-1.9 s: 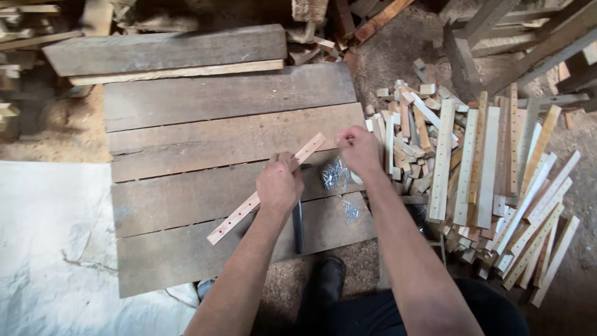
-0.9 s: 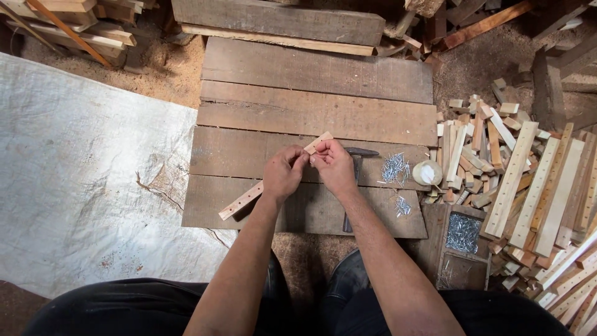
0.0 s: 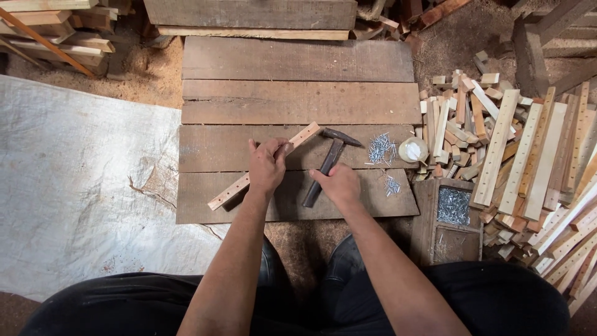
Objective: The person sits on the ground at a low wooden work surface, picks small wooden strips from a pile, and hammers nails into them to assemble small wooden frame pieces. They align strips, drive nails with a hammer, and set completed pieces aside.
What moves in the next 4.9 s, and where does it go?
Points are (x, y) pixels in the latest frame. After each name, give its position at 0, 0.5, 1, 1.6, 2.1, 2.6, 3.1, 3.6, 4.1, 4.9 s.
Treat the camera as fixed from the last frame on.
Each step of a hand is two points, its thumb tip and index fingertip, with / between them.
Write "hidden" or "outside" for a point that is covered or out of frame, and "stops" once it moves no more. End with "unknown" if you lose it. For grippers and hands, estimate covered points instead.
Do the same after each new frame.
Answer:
dark metal hammer: (326, 166) (346, 150) (308, 165) (308, 161) (309, 161) (305, 163) (304, 163) (302, 162) (305, 161) (340, 166)
left hand: (289, 146)/(289, 145) (289, 148)/(291, 148) (288, 149)/(290, 149) (286, 151)/(291, 147) (289, 158)/(284, 149) (288, 156)/(284, 154) (289, 155)/(284, 152) (284, 154)/(283, 155) (286, 155)/(281, 155) (294, 160)/(286, 156)
right hand: (311, 174)/(327, 180) (336, 163)/(337, 164) (316, 181)/(313, 160) (313, 175)/(312, 154) (314, 173)/(313, 152) (308, 180)/(310, 156) (308, 180)/(309, 157) (305, 175)/(304, 153) (306, 175)/(307, 152) (341, 166)/(348, 152)

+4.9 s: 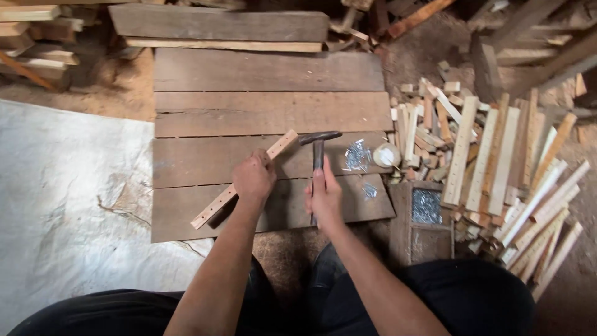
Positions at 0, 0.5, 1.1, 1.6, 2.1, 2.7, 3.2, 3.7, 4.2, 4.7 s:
pale wooden strip assembly with drilled holes: (244, 179) (272, 178) stops
dark metal hammer: (318, 173) (325, 179) (325, 179) (325, 179) (325, 179) (325, 179) (332, 175) (339, 163) (320, 170) (325, 171)
small steel nail: hidden hidden hidden (365, 179) (320, 151) (296, 145) (300, 150) hidden hidden hidden
left hand: (272, 169)/(264, 165) (304, 166)/(291, 154) (317, 162)/(313, 144) (319, 158)/(319, 144) (319, 154)/(322, 153) (293, 146)/(294, 146) (298, 153)/(298, 151) (296, 157)/(299, 155) (298, 159)/(299, 152) (302, 158)/(299, 155)
right hand: (319, 173)/(325, 159) (352, 186)/(353, 185) (371, 190)/(370, 189) (368, 178)/(368, 178) (323, 151)/(322, 150) (313, 152)/(310, 150) (325, 176)/(324, 181) (338, 176)/(336, 157) (322, 182)/(322, 159) (325, 180)/(327, 160)

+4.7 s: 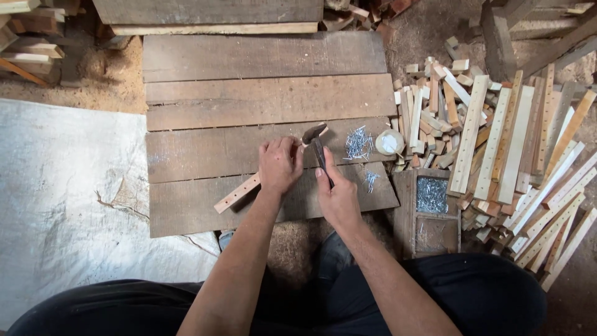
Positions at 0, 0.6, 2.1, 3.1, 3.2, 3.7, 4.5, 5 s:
pale wooden strip assembly with drilled holes: (271, 168) (271, 168) (270, 168) (269, 157) (279, 172) (312, 191) (249, 172) (248, 173)
dark metal hammer: (323, 163) (317, 165) (312, 161) (325, 175) stops
small steel nail: hidden hidden hidden hidden hidden (371, 179) (298, 143) (279, 145)
left hand: (300, 149)/(297, 146) (300, 154)/(297, 147) (301, 153)/(289, 140) (300, 163)/(293, 159) (317, 169)/(310, 164) (349, 181)/(340, 177) (278, 152)/(272, 149) (277, 148)/(277, 149)
right hand: (323, 173)/(325, 151) (319, 177)/(320, 155) (313, 172)/(315, 150) (340, 151)/(333, 155) (360, 160)/(359, 159) (373, 182)/(371, 180) (300, 143)/(296, 143) (284, 147)/(284, 139)

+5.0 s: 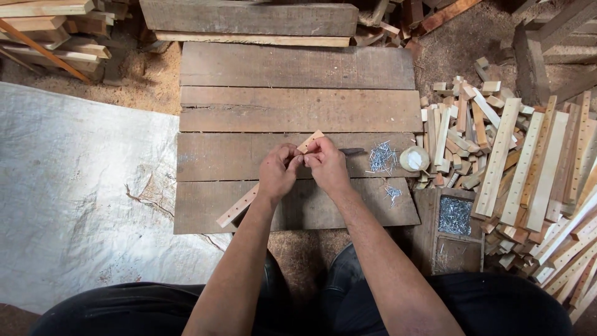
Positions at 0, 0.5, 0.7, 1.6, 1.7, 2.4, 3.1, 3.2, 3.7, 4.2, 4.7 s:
pale wooden strip assembly with drilled holes: (271, 178) (271, 179) (271, 179) (272, 180) (271, 177) (269, 176) (269, 178) (271, 178) (272, 178) (272, 177) (285, 170)
dark metal hammer: (340, 185) (345, 187) (349, 187) (325, 175) (324, 173) (329, 172) (330, 172) (329, 172) (320, 173) (318, 171) (345, 185)
left hand: (301, 156)/(300, 157) (295, 154)/(297, 152) (297, 156)/(298, 155) (303, 158)/(301, 155) (301, 157)/(301, 153) (304, 158)/(302, 156) (300, 164)/(298, 152) (300, 168)/(299, 155) (298, 169)/(292, 161) (303, 169)/(297, 162) (289, 149)/(291, 145)
right hand: (308, 156)/(308, 148) (335, 184)/(349, 182) (337, 185)/(338, 190) (325, 183)/(326, 160) (324, 183)/(326, 159) (328, 181)/(332, 159) (328, 182)/(334, 161) (328, 180)/(333, 158) (322, 183)/(325, 160) (318, 177)/(320, 156) (340, 182)/(349, 170)

